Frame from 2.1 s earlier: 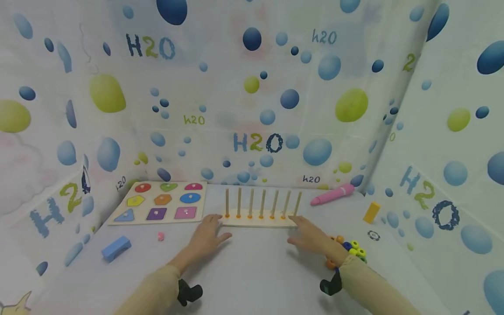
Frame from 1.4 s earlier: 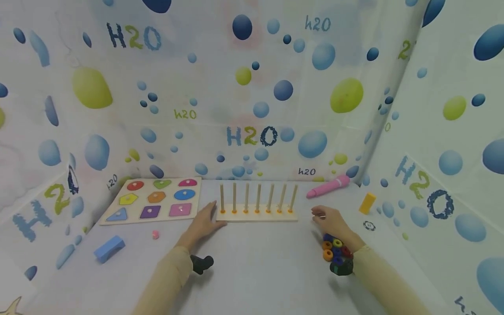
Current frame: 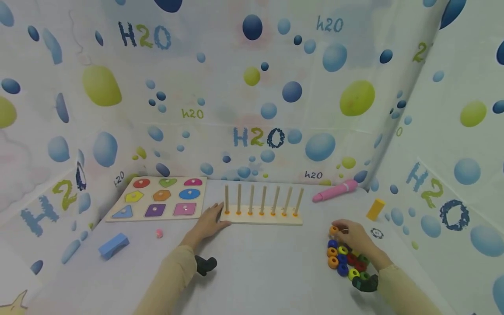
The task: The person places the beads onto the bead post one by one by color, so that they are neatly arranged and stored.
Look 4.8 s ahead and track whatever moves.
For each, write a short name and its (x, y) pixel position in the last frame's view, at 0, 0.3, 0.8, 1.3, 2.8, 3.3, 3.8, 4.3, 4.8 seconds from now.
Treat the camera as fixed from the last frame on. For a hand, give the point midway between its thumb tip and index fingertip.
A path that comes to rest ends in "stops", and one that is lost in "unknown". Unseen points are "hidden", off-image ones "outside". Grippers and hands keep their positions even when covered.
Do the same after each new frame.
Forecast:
orange wooden bead: (334, 230) (330, 209) (300, 181) (251, 179) (228, 211) stops
right hand: (327, 228) (323, 207) (293, 180) (245, 178) (238, 181) (275, 203) (325, 224) (337, 236) (331, 228)

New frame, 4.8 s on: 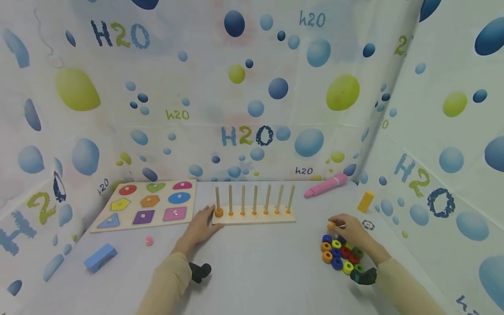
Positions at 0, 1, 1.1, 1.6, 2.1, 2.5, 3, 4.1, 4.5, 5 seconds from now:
orange wooden bead: (332, 226) (277, 175) (268, 175) (229, 179) (216, 184) (219, 206) stops
right hand: (324, 224) (268, 175) (261, 175) (222, 179) (209, 185) (210, 185) (227, 184) (311, 225) (320, 233) (315, 246)

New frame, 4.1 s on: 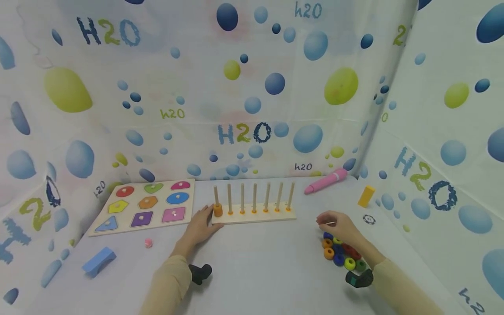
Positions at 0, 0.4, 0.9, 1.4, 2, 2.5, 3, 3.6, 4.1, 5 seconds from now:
orange wooden bead: (328, 243) (328, 243) (325, 245) (324, 242) (297, 189) (256, 175) (222, 180) (215, 187) (217, 203) (217, 203)
right hand: (311, 222) (321, 230) (315, 244) (314, 242) (290, 190) (249, 173) (213, 179) (206, 181) (220, 182) (297, 214)

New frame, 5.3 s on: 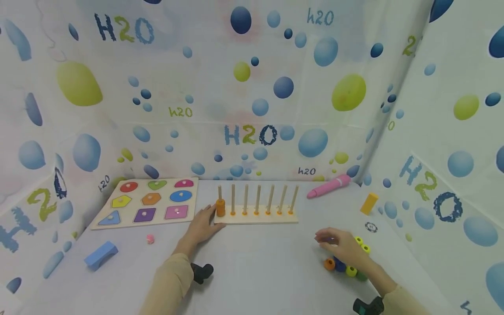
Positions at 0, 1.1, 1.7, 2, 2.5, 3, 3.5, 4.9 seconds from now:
orange wooden bead: (329, 264) (315, 247) (261, 203) (239, 192) (222, 185) (219, 185) (220, 198) (220, 198)
right hand: (312, 239) (304, 245) (253, 203) (230, 191) (212, 182) (212, 179) (221, 184) (318, 239)

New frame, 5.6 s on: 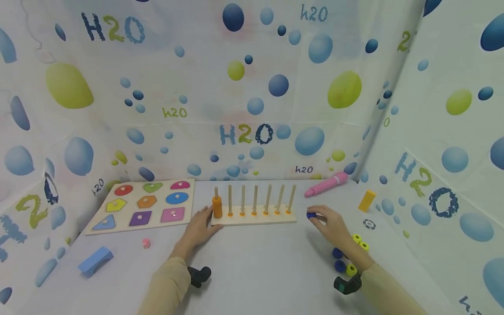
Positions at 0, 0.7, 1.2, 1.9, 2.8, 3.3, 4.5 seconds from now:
blue wooden bead: (311, 214) (256, 184) (229, 183) (230, 213) stops
right hand: (303, 215) (248, 183) (221, 183) (222, 183) (280, 206) (311, 237) (330, 253)

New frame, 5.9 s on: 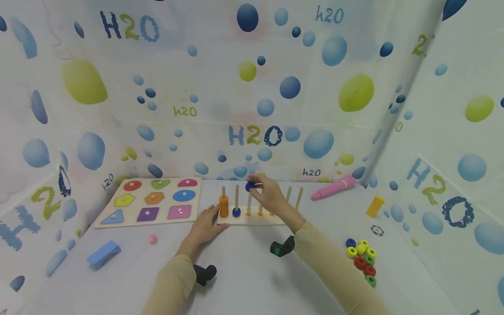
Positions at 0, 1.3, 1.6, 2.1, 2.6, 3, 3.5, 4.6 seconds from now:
blue wooden bead: (250, 186) (236, 207) stops
blue wooden bead: (350, 243) (350, 243) (350, 243) (351, 243) (351, 242) (345, 236) (305, 219) (238, 183)
right hand: (243, 183) (253, 185) (284, 197) (331, 221) (337, 238) (333, 230) (296, 213) (228, 179)

